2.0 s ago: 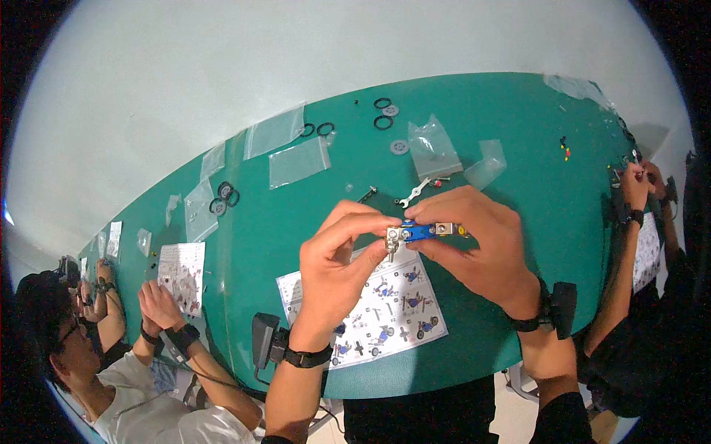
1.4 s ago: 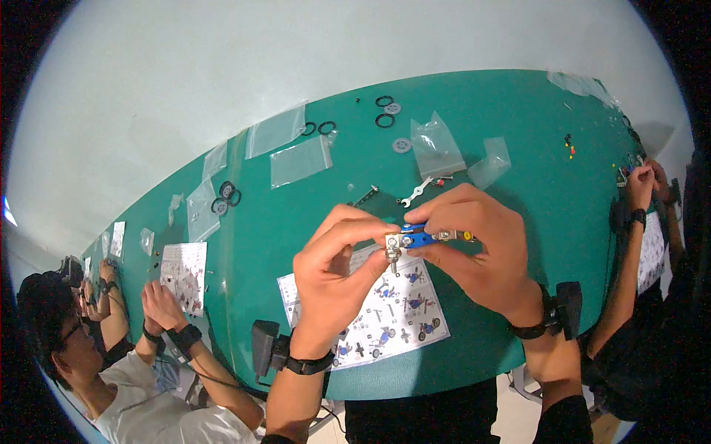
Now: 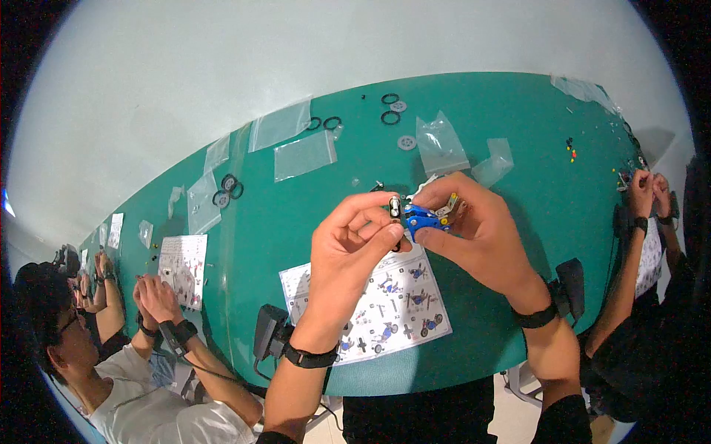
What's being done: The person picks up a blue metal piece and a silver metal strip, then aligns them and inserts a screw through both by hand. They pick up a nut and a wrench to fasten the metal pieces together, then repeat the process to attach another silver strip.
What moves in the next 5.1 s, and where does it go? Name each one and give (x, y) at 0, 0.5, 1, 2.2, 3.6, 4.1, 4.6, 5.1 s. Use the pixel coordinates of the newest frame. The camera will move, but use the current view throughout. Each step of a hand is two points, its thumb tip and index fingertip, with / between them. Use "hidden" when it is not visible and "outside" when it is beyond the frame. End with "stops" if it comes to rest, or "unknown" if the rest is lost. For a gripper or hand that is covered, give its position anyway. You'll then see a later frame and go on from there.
blue and silver metal model motorcycle assembly: (422, 219) (424, 221) (425, 220) (420, 211) (419, 205) (418, 203) (412, 213) (402, 212)
left hand: (399, 229)/(396, 196) (400, 232)/(396, 204) (403, 233)/(401, 205) (397, 221)/(391, 200) (380, 205)/(394, 208) (381, 205)/(394, 209) (387, 211)/(398, 217) (375, 204)/(386, 210)
right hand: (422, 237)/(420, 201) (424, 239)/(422, 210) (424, 235)/(421, 204) (423, 225)/(421, 201) (430, 204)/(424, 191) (431, 202)/(426, 187) (422, 207)/(418, 200) (618, 193)/(542, 189)

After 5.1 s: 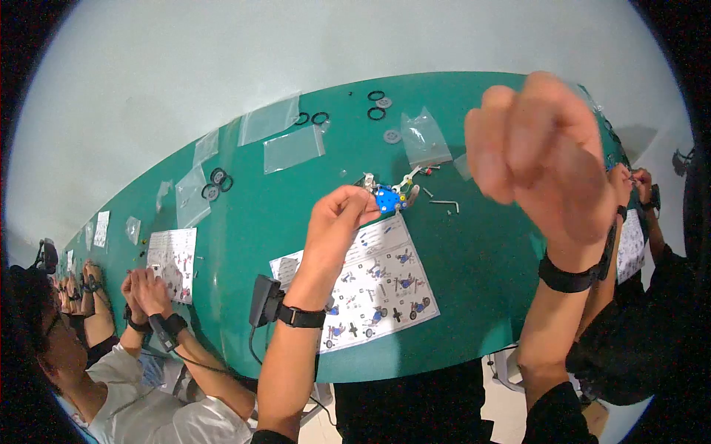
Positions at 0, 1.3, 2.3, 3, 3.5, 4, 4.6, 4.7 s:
blue and silver metal model motorcycle assembly: (389, 199) (398, 210) (397, 211) (395, 202) (392, 200) (388, 194) (381, 190) (380, 190)
left hand: (363, 192)/(374, 197) (372, 196)/(376, 204) (372, 200)/(376, 206) (365, 192)/(371, 198) (361, 190)/(370, 199) (352, 188)/(365, 193) (350, 185)/(362, 188) (350, 184)/(361, 188)
right hand: (570, 143)/(512, 151) (676, 127)/(653, 92) unknown

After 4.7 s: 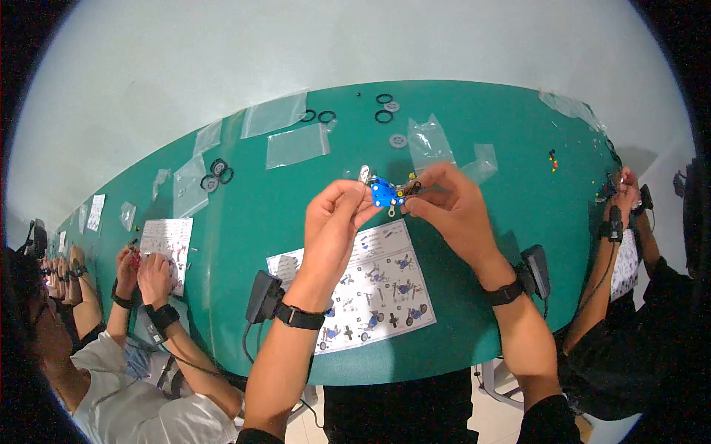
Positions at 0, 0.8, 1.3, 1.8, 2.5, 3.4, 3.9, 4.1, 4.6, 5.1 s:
blue and silver metal model motorcycle assembly: (387, 193) (385, 194) (392, 202) (392, 206) (392, 209) (393, 220) (394, 220) (393, 220) (385, 212) (400, 201)
left hand: (357, 185)/(368, 190) (364, 187)/(369, 191) (377, 211)/(363, 195) (373, 212)/(366, 181) (377, 215)/(373, 181) (367, 193)/(389, 203) (367, 194)/(388, 202) (368, 195)/(386, 203) (359, 188)/(376, 197) (387, 203)/(388, 179)
right hand: (409, 203)/(418, 184) (409, 197)/(414, 190) (423, 210)/(433, 195) (429, 213)/(440, 202) (427, 214)/(437, 201) (430, 200)/(421, 200) (430, 202)/(421, 201) (431, 200)/(420, 200) (426, 199)/(412, 192) (415, 203)/(412, 183)

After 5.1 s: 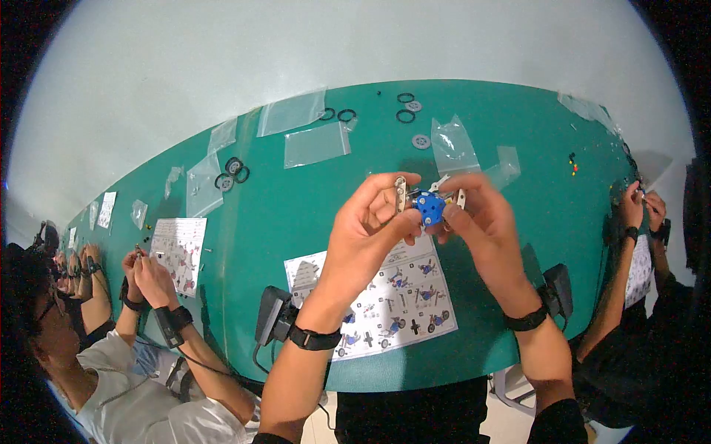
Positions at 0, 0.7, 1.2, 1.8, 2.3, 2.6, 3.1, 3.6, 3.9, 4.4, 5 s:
left hand: (416, 208)/(417, 183) (403, 203)/(402, 181) (404, 211)/(397, 190) (406, 217)/(411, 198) (407, 214)/(409, 193) (411, 216)/(415, 198) (410, 214)/(412, 196) (419, 223)/(421, 204) (418, 222)/(427, 203) (416, 224)/(425, 205) (421, 224)/(430, 208)
right hand: (445, 209)/(441, 188) (441, 210)/(444, 189) (443, 208)/(450, 200) (446, 208)/(452, 199) (434, 226)/(443, 206) (431, 227)/(434, 203) (431, 226)/(437, 202) (441, 220)/(446, 207) (442, 217)/(450, 204) (436, 221)/(444, 210) (437, 220)/(439, 222)

